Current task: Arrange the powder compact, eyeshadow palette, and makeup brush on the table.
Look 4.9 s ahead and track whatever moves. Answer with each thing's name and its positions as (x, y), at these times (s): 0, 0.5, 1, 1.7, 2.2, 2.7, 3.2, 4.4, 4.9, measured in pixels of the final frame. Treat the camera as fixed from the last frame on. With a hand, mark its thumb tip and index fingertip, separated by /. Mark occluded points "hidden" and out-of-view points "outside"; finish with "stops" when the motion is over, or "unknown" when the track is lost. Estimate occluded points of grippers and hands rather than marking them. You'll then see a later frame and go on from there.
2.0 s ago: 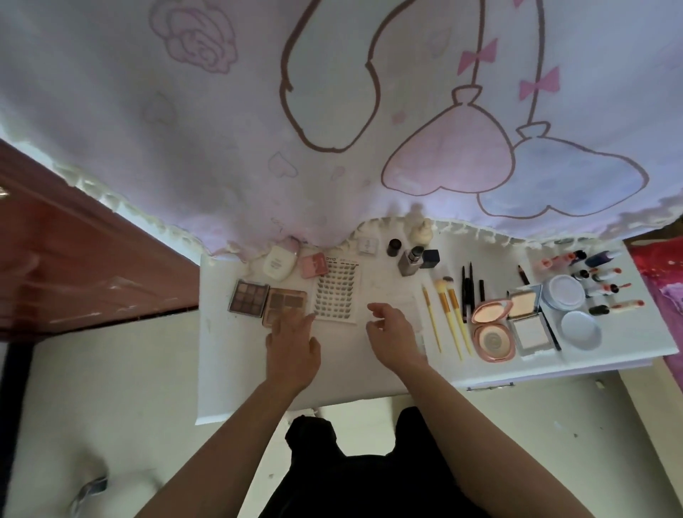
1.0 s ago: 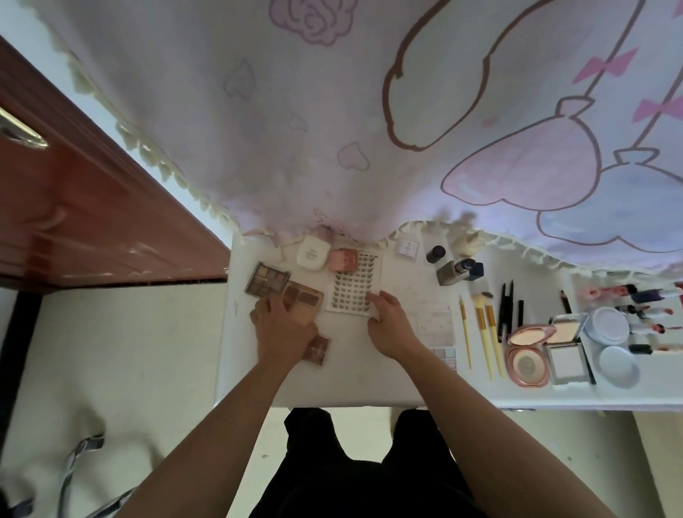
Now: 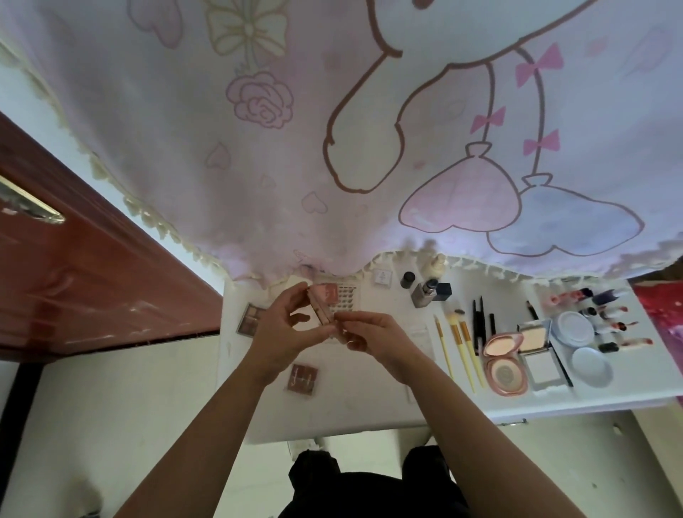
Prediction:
beige palette with pink lid: (323, 312) (328, 316) (318, 312) (318, 310) (322, 308) (322, 299) (326, 305) (378, 373) (381, 373)
left hand: (335, 331)/(310, 285) (323, 307)/(323, 293) (308, 289)/(319, 302) (312, 278)/(347, 301) (318, 270)/(349, 293) (303, 266)/(340, 287) (314, 292)/(312, 289) (367, 389)/(367, 379) (339, 381)/(327, 364)
right hand: (344, 324)/(331, 317) (341, 335)/(333, 317) (335, 317)/(325, 311) (323, 335)/(325, 305) (319, 335)/(327, 280) (323, 321)/(336, 259) (379, 295)/(366, 297) (411, 383)/(404, 372) (394, 366)/(388, 359)

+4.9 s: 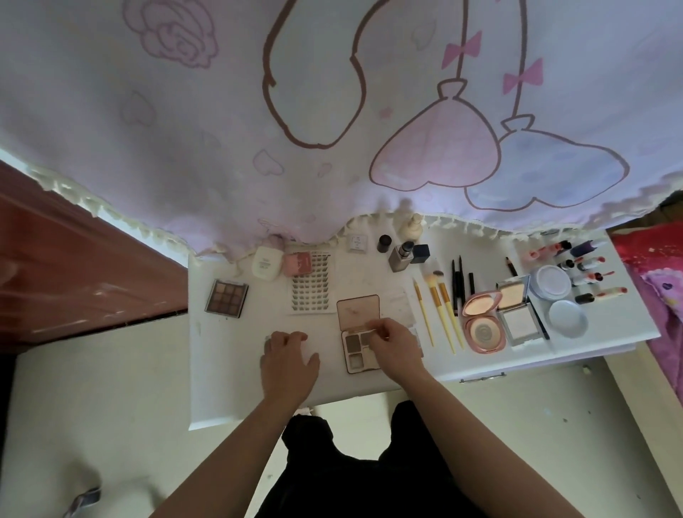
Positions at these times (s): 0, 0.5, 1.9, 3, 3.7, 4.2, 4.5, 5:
small four-pan reddish palette: (265, 353) (253, 352) (252, 347) (299, 389) (312, 366) stops
black nine-pan eyeshadow palette: (226, 298) (226, 298) (226, 298) (226, 298) (226, 298) (226, 298) (226, 301) (219, 332)
left hand: (316, 353)/(304, 337) (261, 373)/(255, 336) (260, 346)/(268, 334) (295, 348)/(301, 340) (306, 348)/(304, 343) (256, 328)/(254, 312) (247, 322)/(237, 295) (226, 354)/(215, 321)
right hand: (371, 334)/(366, 327) (305, 349)/(300, 339) (276, 344)/(268, 331) (328, 342)/(329, 323) (331, 372)/(333, 357) (323, 352)/(323, 339) (283, 346)/(279, 331) (259, 329)/(251, 317)

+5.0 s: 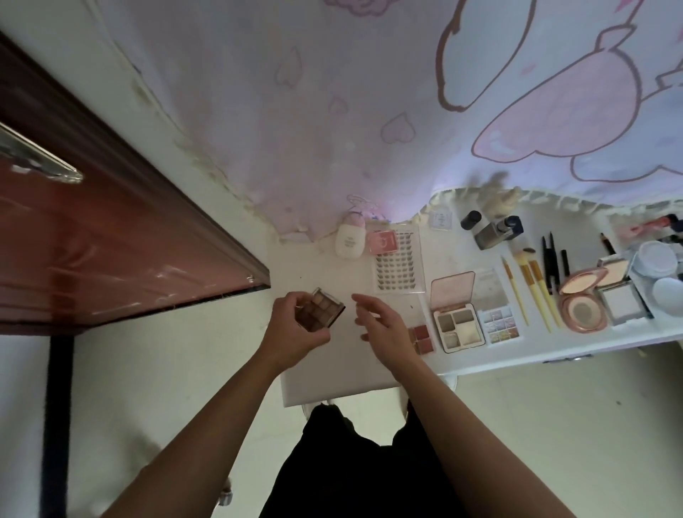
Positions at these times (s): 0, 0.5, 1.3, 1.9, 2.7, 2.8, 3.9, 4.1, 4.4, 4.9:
black nine-pan eyeshadow palette: (320, 311) (344, 292) (356, 287) (349, 279) (370, 335) (370, 340) (375, 351) stops
left hand: (329, 332)/(313, 300) (339, 312)/(330, 278) (358, 290)/(364, 278) (350, 298)/(339, 255) (348, 336)/(355, 322) (351, 348)/(359, 336) (355, 338)/(354, 331) (357, 338)/(358, 335) (358, 340)/(359, 339) (358, 336)/(353, 331)
right hand: (359, 308)/(351, 296) (369, 296)/(365, 270) (376, 301)/(364, 280) (384, 290)/(383, 269) (394, 318)/(393, 308) (392, 341)/(382, 331) (401, 358)/(385, 334) (405, 354)/(391, 332) (407, 352)/(388, 333) (406, 340)/(392, 329)

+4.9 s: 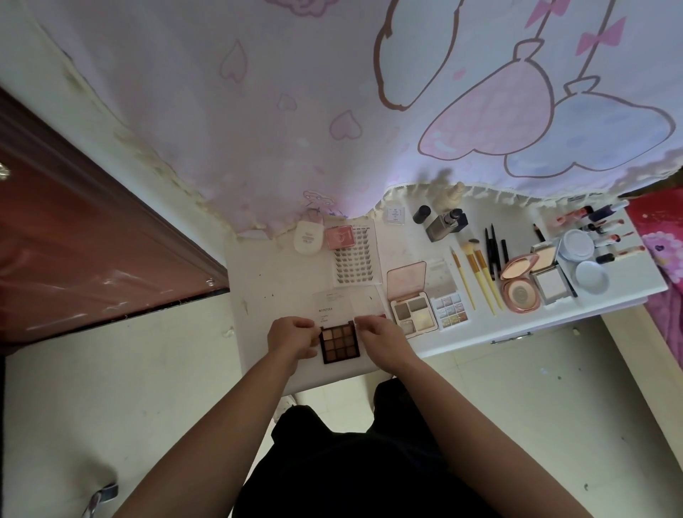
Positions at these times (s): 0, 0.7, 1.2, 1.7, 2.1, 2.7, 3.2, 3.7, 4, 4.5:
pink blush compact: (338, 237) (333, 235) (335, 239) (312, 276) (314, 286) (313, 287) (310, 287) (311, 294) (315, 302) (309, 309)
left hand: (319, 329)/(314, 325) (292, 298)/(292, 268) (281, 276)/(283, 262) (316, 280)/(315, 260) (316, 294)/(317, 276) (310, 283)/(318, 272) (308, 271)/(320, 269) (311, 284)/(326, 287) (312, 288)/(329, 290) (300, 298)/(325, 298)
right hand: (365, 329)/(352, 320) (352, 258)/(335, 222) (334, 252)/(332, 241) (320, 293)/(325, 264) (322, 305)/(328, 271) (325, 308)/(325, 280) (319, 303)/(315, 282) (316, 323)/(307, 262) (323, 284)/(320, 266) (333, 257)/(330, 258)

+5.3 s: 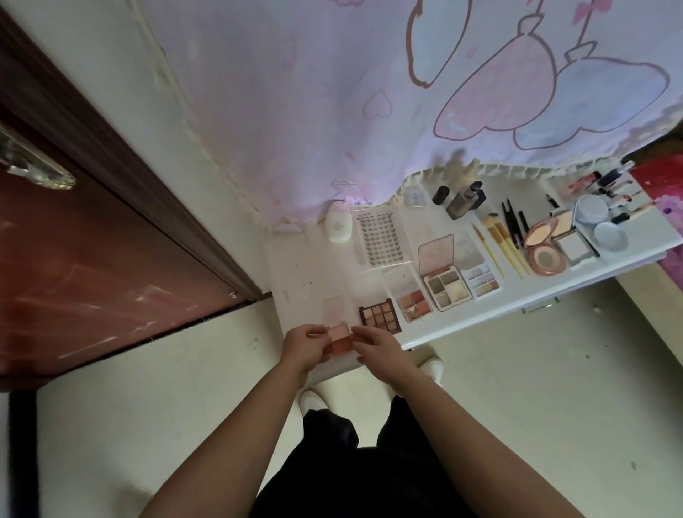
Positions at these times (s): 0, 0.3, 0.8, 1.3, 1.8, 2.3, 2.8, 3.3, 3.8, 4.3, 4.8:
small clear square compact: (415, 198) (415, 198) (415, 198) (415, 198) (414, 186) (412, 171) (365, 182) (366, 187) (376, 212) (303, 327) (328, 344)
left hand: (331, 337)/(329, 331) (332, 328)/(327, 328) (330, 328)/(331, 322) (358, 246)/(355, 232) (373, 247)/(382, 232) (365, 199)/(369, 195) (372, 187)/(375, 202) (352, 195)/(351, 170) (352, 200)/(360, 199) (297, 313)/(300, 313) (312, 333)/(313, 331)
right hand: (356, 347)/(352, 331) (365, 341)/(359, 326) (373, 330)/(365, 321) (429, 235)/(426, 223) (428, 210)/(414, 184) (406, 172)/(407, 171) (364, 204)/(372, 169) (385, 208)/(385, 199) (383, 235)/(386, 210) (354, 346)/(352, 341) (368, 357)/(364, 347)

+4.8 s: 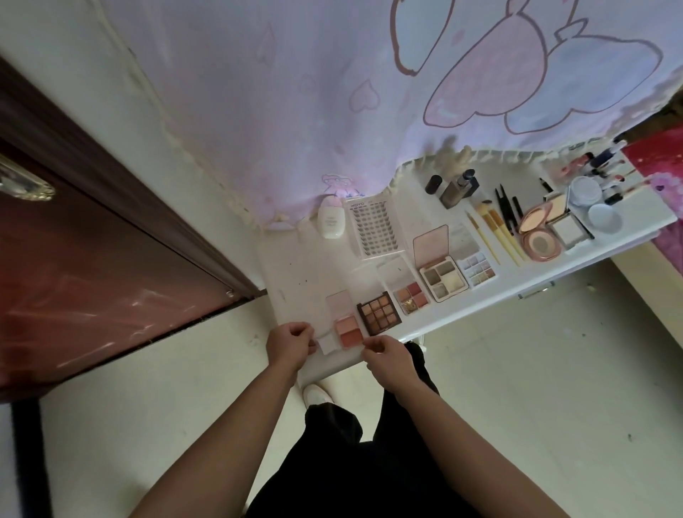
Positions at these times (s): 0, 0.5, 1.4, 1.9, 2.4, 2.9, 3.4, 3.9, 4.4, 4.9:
cream-white cosmetic bottle: (331, 221) (331, 221) (312, 223) (318, 196) (364, 170) (350, 163) (366, 171) (366, 179) (394, 184) (386, 190)
shiny metallic bottle cap: (331, 202) (331, 202) (313, 208) (344, 193) (388, 169) (383, 161) (402, 177) (420, 165) (483, 162) hidden
left hand: (310, 331)/(311, 329) (293, 287)/(295, 291) (326, 226)/(303, 231) (308, 194)/(312, 186) (343, 145)/(361, 172) (325, 132)/(342, 162) (341, 139)/(359, 160) (347, 158)/(363, 174) (392, 176)/(388, 189) (392, 198)/(386, 184)
right hand: (367, 352)/(363, 342) (385, 308)/(381, 301) (363, 248)/(356, 224) (347, 156)/(343, 187) (399, 127)/(401, 144) (396, 166)/(410, 140) (414, 138)/(392, 159) (427, 181)/(425, 139) (485, 157)/(480, 153) (433, 201)/(422, 199)

